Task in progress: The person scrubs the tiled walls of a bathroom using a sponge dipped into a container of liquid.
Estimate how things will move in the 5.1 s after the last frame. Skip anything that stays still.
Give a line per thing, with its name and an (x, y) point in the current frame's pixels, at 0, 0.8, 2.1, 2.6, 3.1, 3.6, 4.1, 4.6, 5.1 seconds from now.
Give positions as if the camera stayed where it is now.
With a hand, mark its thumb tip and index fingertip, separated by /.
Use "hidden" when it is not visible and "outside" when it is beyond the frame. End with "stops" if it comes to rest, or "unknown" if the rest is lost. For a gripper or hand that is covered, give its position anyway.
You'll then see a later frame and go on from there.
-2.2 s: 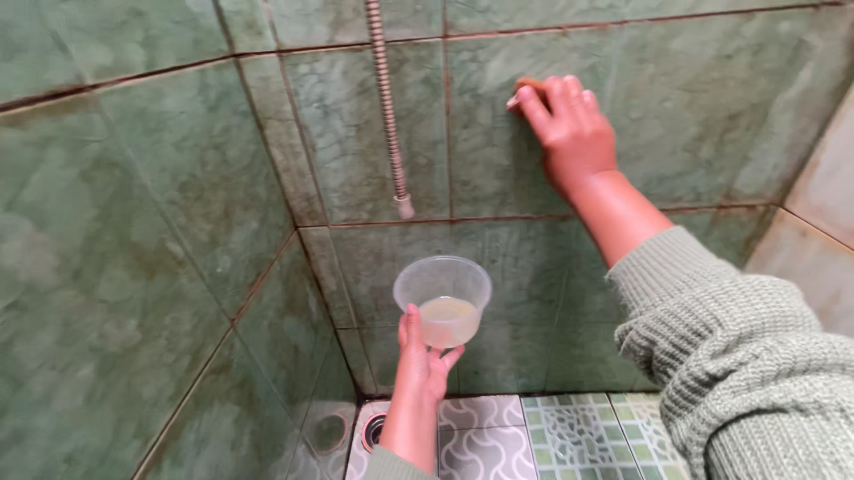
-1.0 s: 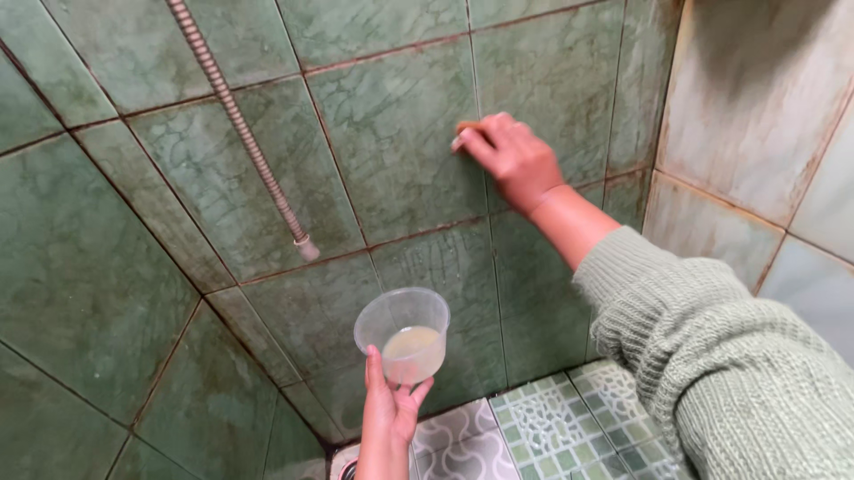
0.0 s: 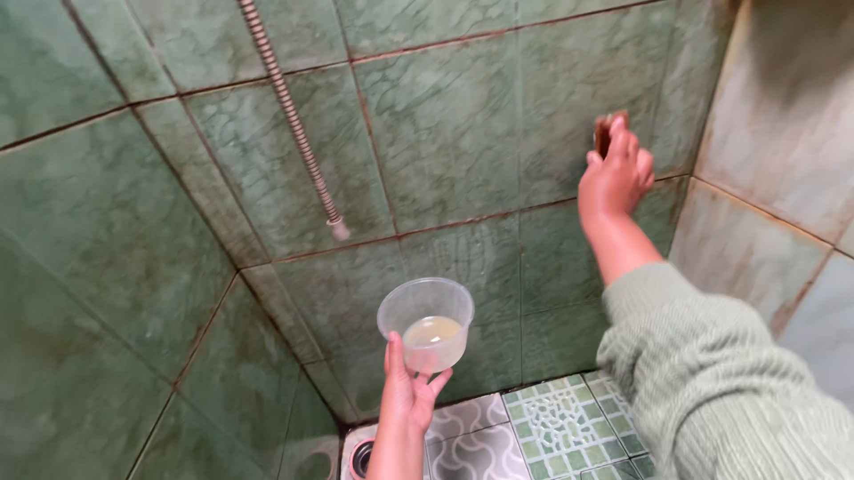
clear plastic container: (427, 324) (407, 327) (332, 328) (309, 353) stops
small brown sponge: (606, 135) (400, 339) hidden (219, 269) hidden hidden hidden (306, 286) (362, 271)
left hand: (391, 338)/(397, 335) (377, 347)/(368, 344) (296, 357)/(304, 354) (273, 378)/(287, 376) (270, 379)/(282, 379) (271, 377)/(282, 383) (273, 374)/(280, 385) (266, 379)/(274, 382) (270, 377)/(282, 375)
right hand: (589, 158)/(616, 117) (414, 350)/(402, 335) (205, 176)/(179, 164) (226, 263)/(215, 255) unknown

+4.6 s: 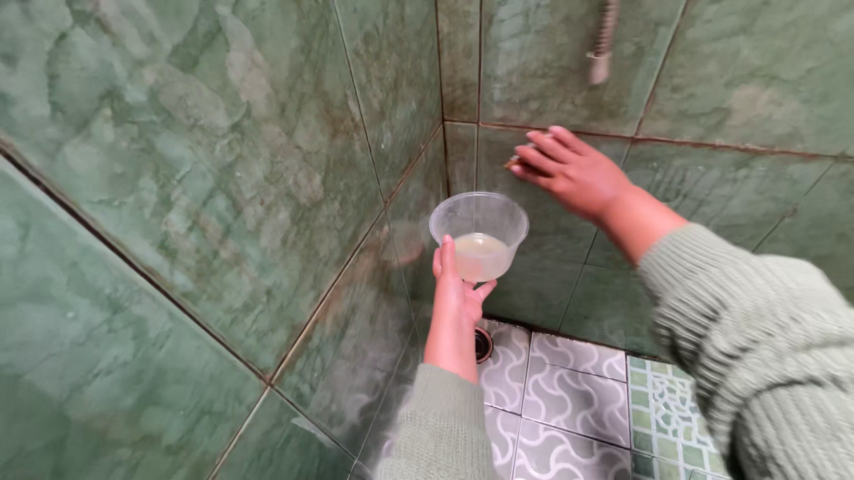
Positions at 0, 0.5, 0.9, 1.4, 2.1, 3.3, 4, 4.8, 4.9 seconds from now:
clear plastic container: (479, 236) (488, 236) (501, 234) (554, 241) (617, 264) outside outside outside outside
small brown sponge: (516, 164) (588, 169) (556, 137) outside outside outside outside outside outside
left hand: (446, 240)/(440, 246) (453, 239)/(451, 243) (469, 241)/(470, 241) (522, 247)/(511, 247) (579, 264)/(577, 268) outside/(815, 343) outside/(850, 383) (833, 369)/(791, 367) (837, 365)/(792, 362)
right hand: (550, 179)/(514, 162) (618, 188)/(588, 166) (588, 149)/(560, 135) outside/(843, 173) outside outside outside outside outside

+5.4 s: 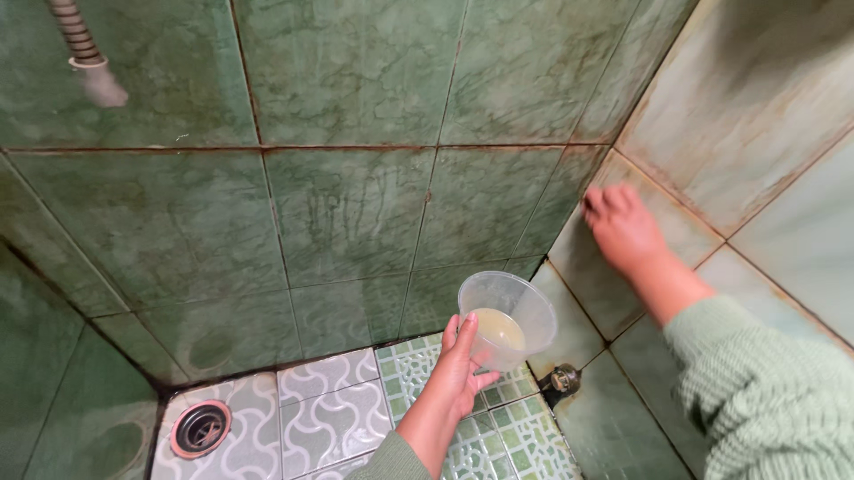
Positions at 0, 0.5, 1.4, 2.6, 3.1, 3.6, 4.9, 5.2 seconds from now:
clear plastic container: (506, 319) (489, 324) (504, 313) (503, 311) (499, 310) (513, 319) (503, 298) (487, 310)
small brown sponge: (587, 205) (542, 289) (509, 341) (576, 267) (556, 259) (612, 290) (592, 229) (566, 250)
left hand: (470, 318)/(456, 318) (454, 323)/(442, 324) (479, 319)/(456, 311) (468, 313)/(452, 309) (464, 313)/(450, 310) (479, 318)/(464, 315) (465, 301)/(452, 299) (451, 313)/(439, 311)
right hand: (594, 221)/(590, 207) (552, 309)/(535, 287) (522, 353)/(505, 347) (581, 283)/(579, 279) (563, 274)/(565, 270) (622, 307)/(626, 296) (597, 237)/(605, 229) (639, 168)/(635, 149)

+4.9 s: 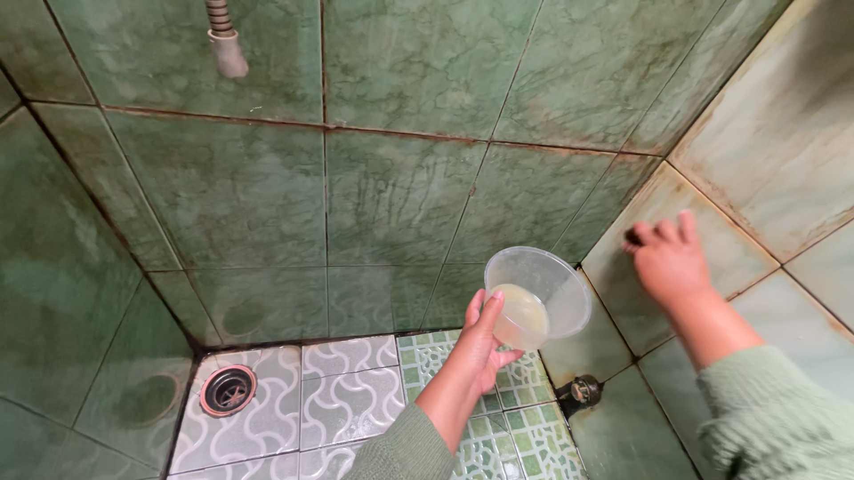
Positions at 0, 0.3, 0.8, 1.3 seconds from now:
clear plastic container: (535, 296) (516, 307) (491, 306) (494, 301)
small brown sponge: (632, 239) (602, 257) (560, 282) hidden
left hand: (498, 294)/(482, 293) (482, 304)/(467, 303) (455, 308)/(437, 302) (467, 314)/(443, 300)
right hand: (636, 247)/(646, 239) (693, 179)/(690, 160) (560, 285)/(556, 271) (496, 319)/(496, 313)

